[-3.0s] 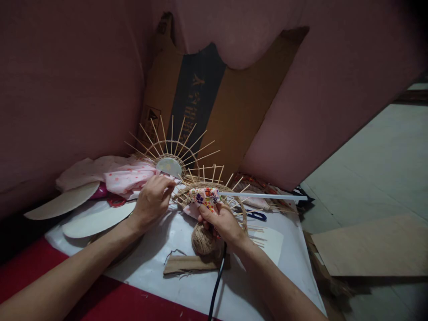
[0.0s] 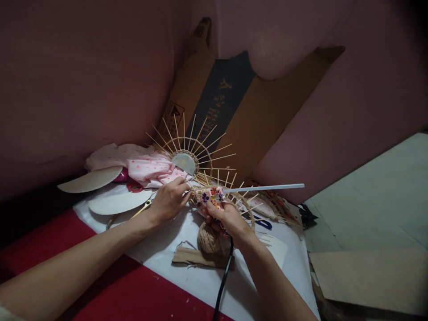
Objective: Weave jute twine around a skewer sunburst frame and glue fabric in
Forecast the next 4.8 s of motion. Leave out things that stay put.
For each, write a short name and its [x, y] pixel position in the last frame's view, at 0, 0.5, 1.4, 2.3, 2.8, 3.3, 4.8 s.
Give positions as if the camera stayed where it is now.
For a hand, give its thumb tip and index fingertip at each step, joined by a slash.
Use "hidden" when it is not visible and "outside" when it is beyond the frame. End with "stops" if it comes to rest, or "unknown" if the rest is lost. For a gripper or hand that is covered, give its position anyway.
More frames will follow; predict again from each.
skewer sunburst frame with pink fabric: [215, 193] [214, 193] [212, 193] [210, 193] [210, 193] [204, 195] [205, 191]

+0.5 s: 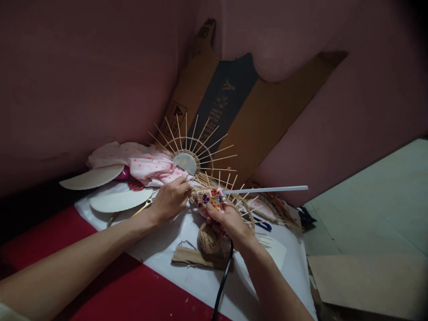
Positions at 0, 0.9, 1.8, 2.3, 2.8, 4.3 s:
skewer sunburst frame with pink fabric: [215, 193] [213, 193] [212, 193] [212, 193] [206, 195] [208, 191]
right hand: [205, 202]/[205, 213] [208, 202]/[207, 215] [205, 202]/[205, 213] [206, 200]/[206, 212] [212, 199]/[211, 211] [212, 196]/[213, 210]

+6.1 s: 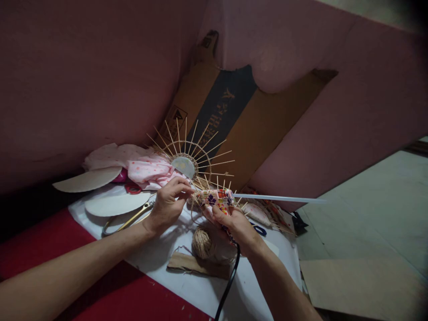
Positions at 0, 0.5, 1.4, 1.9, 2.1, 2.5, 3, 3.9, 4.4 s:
floral hot glue gun: [220, 200] [221, 200] [235, 195] [288, 260] [274, 272] [272, 272] stops
skewer sunburst frame with pink fabric: [207, 197] [206, 198] [211, 202] [226, 208] [227, 210] [223, 211] [218, 210] [216, 210] [214, 208]
left hand: [190, 194]/[197, 195] [189, 193]/[196, 195] [191, 192]/[196, 195] [193, 191]/[196, 193] [193, 191]/[196, 193] [192, 193]/[194, 193] [187, 193]/[183, 191] [183, 187]/[185, 189] [188, 189]/[188, 188]
right hand: [210, 204]/[212, 218] [211, 205]/[211, 218] [233, 198]/[220, 204] [281, 271]/[277, 269] [277, 282]/[276, 274] [255, 252]/[256, 243] [230, 238]/[231, 228] [226, 238]/[228, 228] [226, 238]/[225, 230]

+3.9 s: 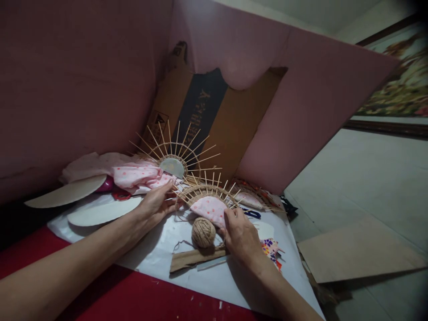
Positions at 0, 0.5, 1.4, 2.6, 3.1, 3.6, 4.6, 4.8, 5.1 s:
skewer sunburst frame with pink fabric: [210, 202] [208, 200] [211, 166] [249, 201] [248, 201] [245, 201] [242, 202] stops
left hand: [174, 185]/[176, 187] [179, 186]/[179, 184] [162, 163]/[159, 160] [196, 204]/[204, 193] [197, 211]/[205, 197] [199, 204]/[204, 199] [198, 205]/[200, 206] stops
right hand: [224, 227]/[224, 218] [224, 227]/[222, 220] [233, 218]/[225, 222] [253, 223]/[252, 225] [251, 224]/[251, 227] [248, 224]/[247, 228] [245, 226]/[242, 232] stops

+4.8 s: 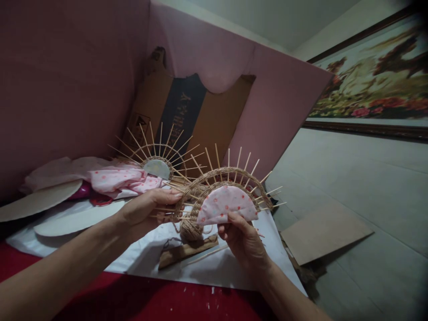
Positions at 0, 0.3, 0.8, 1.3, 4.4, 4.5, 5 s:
floral hot glue gun: hidden hidden hidden hidden [303, 237] [282, 223] [216, 194]
skewer sunburst frame with pink fabric: [225, 191] [225, 191] [225, 191] [225, 191] [210, 165] [211, 168] [217, 183]
left hand: [185, 197]/[186, 199] [185, 198]/[184, 200] [185, 199]/[186, 201] [185, 199]/[185, 201] [167, 168]/[167, 177] unknown
right hand: [230, 214]/[228, 219] [229, 214]/[228, 218] [229, 214]/[230, 216] [229, 214]/[229, 218] [289, 249]/[283, 243] [269, 243]/[263, 247] [212, 202]/[218, 234]

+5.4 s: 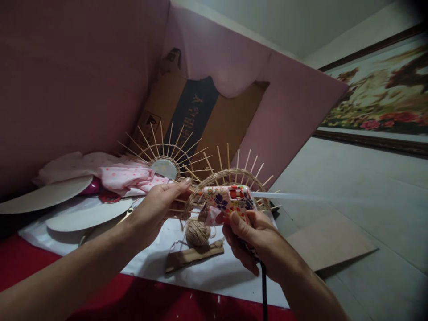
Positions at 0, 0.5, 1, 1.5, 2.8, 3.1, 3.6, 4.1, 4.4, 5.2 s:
floral hot glue gun: [229, 201] [229, 201] [227, 202] [230, 202] [229, 202] [228, 203] [230, 201] [229, 199] [236, 199] [238, 198]
skewer sunburst frame with pink fabric: [229, 187] [229, 188] [227, 188] [227, 186] [226, 188] [227, 189] [226, 186] [227, 187] [228, 189] [222, 192]
left hand: [193, 179]/[201, 198] [194, 179]/[203, 198] [194, 178]/[203, 199] [192, 178]/[200, 196] [194, 178]/[202, 196] [193, 178]/[201, 196] [193, 178]/[200, 195] [188, 179]/[194, 194] [188, 182]/[190, 194] [188, 179]/[194, 197]
right hand: [229, 209]/[231, 242] [227, 210]/[231, 244] [225, 211]/[233, 245] [224, 215]/[232, 244] [223, 212]/[229, 240] [220, 215]/[235, 248] [223, 211]/[230, 242] [226, 209]/[229, 233] [228, 213]/[224, 232] [237, 205]/[228, 229]

